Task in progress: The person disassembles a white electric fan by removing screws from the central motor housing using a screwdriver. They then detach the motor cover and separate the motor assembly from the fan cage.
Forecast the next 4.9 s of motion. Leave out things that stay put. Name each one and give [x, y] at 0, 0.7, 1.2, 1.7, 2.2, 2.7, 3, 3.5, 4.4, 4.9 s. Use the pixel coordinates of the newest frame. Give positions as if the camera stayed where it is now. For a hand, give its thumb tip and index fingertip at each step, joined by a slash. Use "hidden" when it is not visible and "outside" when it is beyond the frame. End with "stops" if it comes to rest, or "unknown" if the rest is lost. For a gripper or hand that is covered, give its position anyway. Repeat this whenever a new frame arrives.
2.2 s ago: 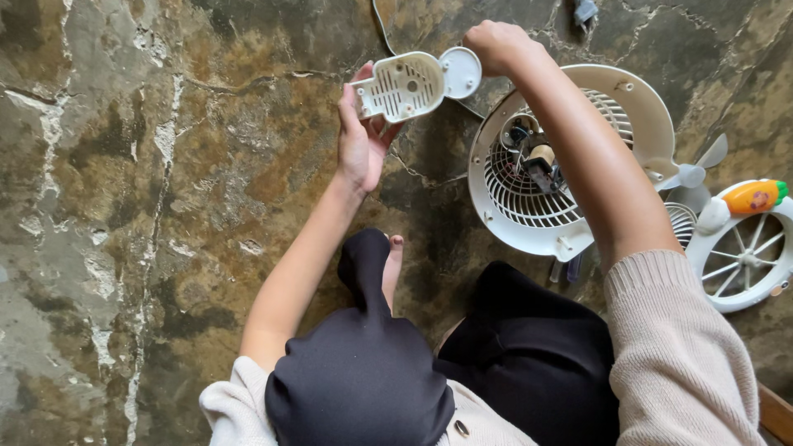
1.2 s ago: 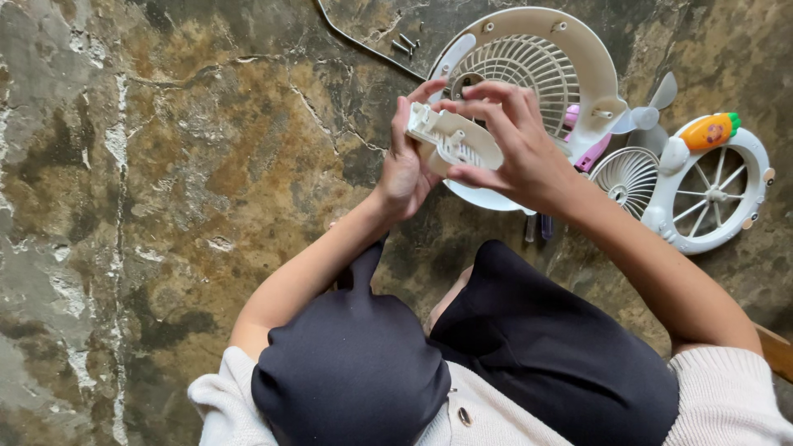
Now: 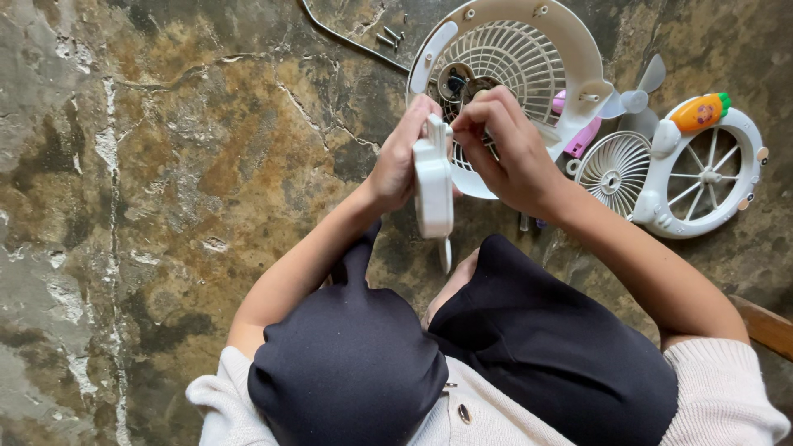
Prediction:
white plastic vented motor cover: [434, 183] [459, 167] [470, 161] [457, 184] [459, 188] [464, 183] [465, 182] [467, 177] [470, 183] [468, 176]
red screwdriver with clear handle: [524, 222] [524, 222] [513, 190] [588, 204] [540, 188] [533, 189] [520, 187] [523, 190] [525, 199] [519, 192]
left hand: [422, 106]/[438, 126] [436, 117]/[459, 119] [461, 120]/[454, 121] [451, 117]/[476, 140] [447, 119]/[472, 141] [443, 122]/[466, 133] [444, 128]/[468, 134] [440, 134]/[476, 132] [440, 140]/[481, 144] [429, 121]/[476, 138]
right hand: [460, 138]/[465, 126] [529, 130]/[515, 124] [503, 204]/[517, 200] [582, 223]/[589, 214] [545, 209]/[549, 191] [542, 209]/[544, 201] [532, 208]/[545, 211] [535, 214]/[541, 200] [542, 227]/[553, 209] [538, 222]/[567, 230]

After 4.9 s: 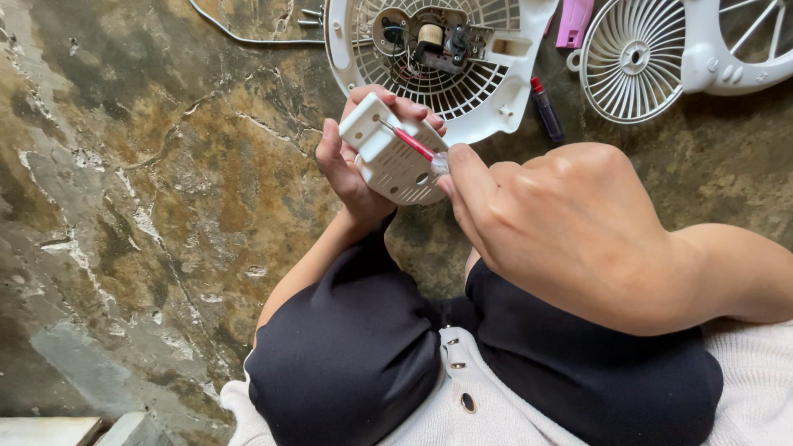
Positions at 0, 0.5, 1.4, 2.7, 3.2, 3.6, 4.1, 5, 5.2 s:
white plastic vented motor cover: [396, 155] [400, 151] [396, 148] [402, 143] [408, 145] [424, 154] [417, 149] stops
red screwdriver with clear handle: [436, 160] [434, 155] [428, 144] [460, 142] [460, 143] [470, 136] [469, 135] [479, 141] [483, 147]
left hand: [327, 120]/[388, 112] [337, 127]/[393, 108] [351, 125]/[386, 96] [432, 153]/[379, 113] [436, 156]/[389, 118] [454, 170]/[400, 128] [454, 162]/[402, 122] [443, 169]/[393, 135] [446, 170]/[395, 136]
right hand: [454, 191]/[495, 186] [464, 193]/[490, 176] [442, 166]/[452, 146] [469, 151]/[459, 134] [468, 151]/[459, 135] [464, 142]/[472, 121] [472, 142]/[475, 132] [484, 156]/[475, 128] [467, 161]/[474, 131]

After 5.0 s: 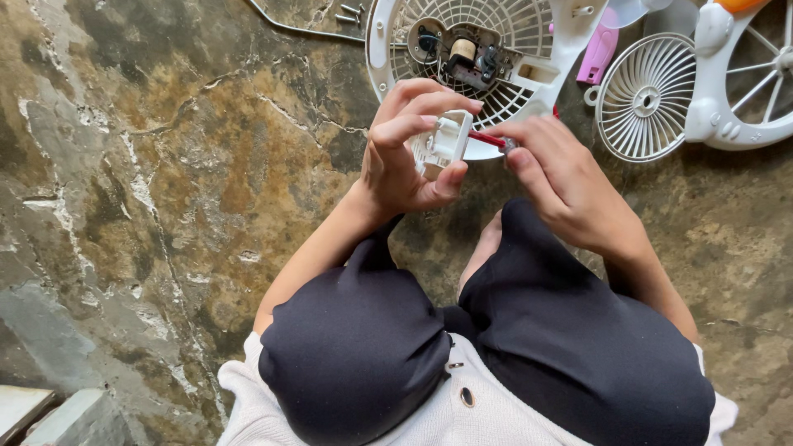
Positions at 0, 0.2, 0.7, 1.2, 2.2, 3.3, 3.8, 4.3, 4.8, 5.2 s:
white plastic vented motor cover: [441, 142] [444, 143] [443, 148] [455, 152] [452, 153] [440, 119] [449, 137] [446, 118] [452, 175] [444, 176]
red screwdriver with clear handle: [503, 144] [508, 149] [490, 145] [502, 146] [493, 146] [542, 119] [482, 132] [489, 105] [498, 162] [495, 152]
left hand: [469, 164]/[429, 123] [471, 166]/[430, 124] [480, 171]/[424, 121] [494, 179]/[436, 119] [488, 172]/[437, 117] [462, 135]/[436, 76] [454, 162]/[457, 77] [439, 122]/[435, 71] [441, 200]/[446, 124] [434, 206]/[450, 153]
right hand: [506, 159]/[503, 130] [490, 161]/[502, 132] [490, 155]/[493, 137] [503, 158]/[500, 139] [488, 150]/[501, 135] [518, 124]/[516, 105] [478, 138]/[476, 123] [475, 118]/[491, 109] [499, 174]/[485, 156] [486, 174]/[482, 170]

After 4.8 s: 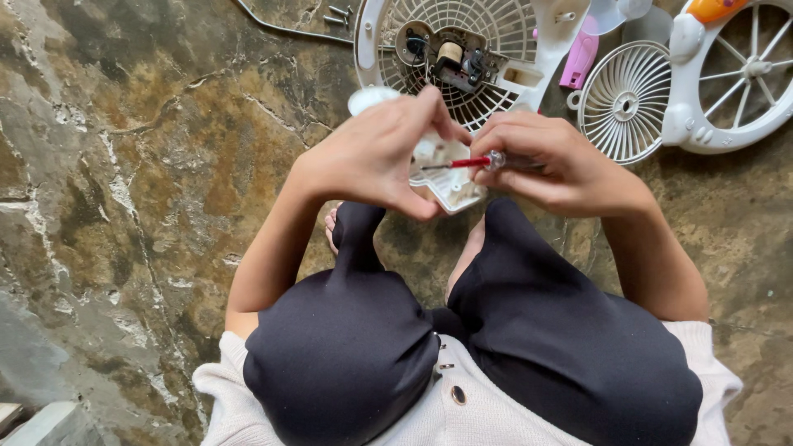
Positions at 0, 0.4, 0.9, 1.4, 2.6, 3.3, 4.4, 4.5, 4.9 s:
white plastic vented motor cover: [444, 173] [436, 175] [425, 190] [433, 194] [446, 188] [448, 194] [430, 179] [432, 180] [452, 140]
red screwdriver with clear handle: [489, 160] [486, 150] [498, 145] [503, 139] [509, 129] [530, 123] [484, 124] [488, 129] [511, 121]
left hand: [433, 198]/[438, 122] [425, 204]/[442, 151] [414, 176]/[456, 182] [426, 167]/[491, 166] [441, 146]/[491, 162] [449, 157]/[490, 163] [424, 133]/[468, 160] [426, 130]/[463, 147] [470, 182]/[456, 111]
right hand: [490, 172]/[476, 154] [477, 172]/[473, 168] [478, 169]/[469, 173] [476, 170]/[473, 163] [494, 147]/[482, 146] [500, 153]/[498, 148] [477, 139]/[464, 142] [477, 139]/[465, 142] [489, 121]/[496, 125]

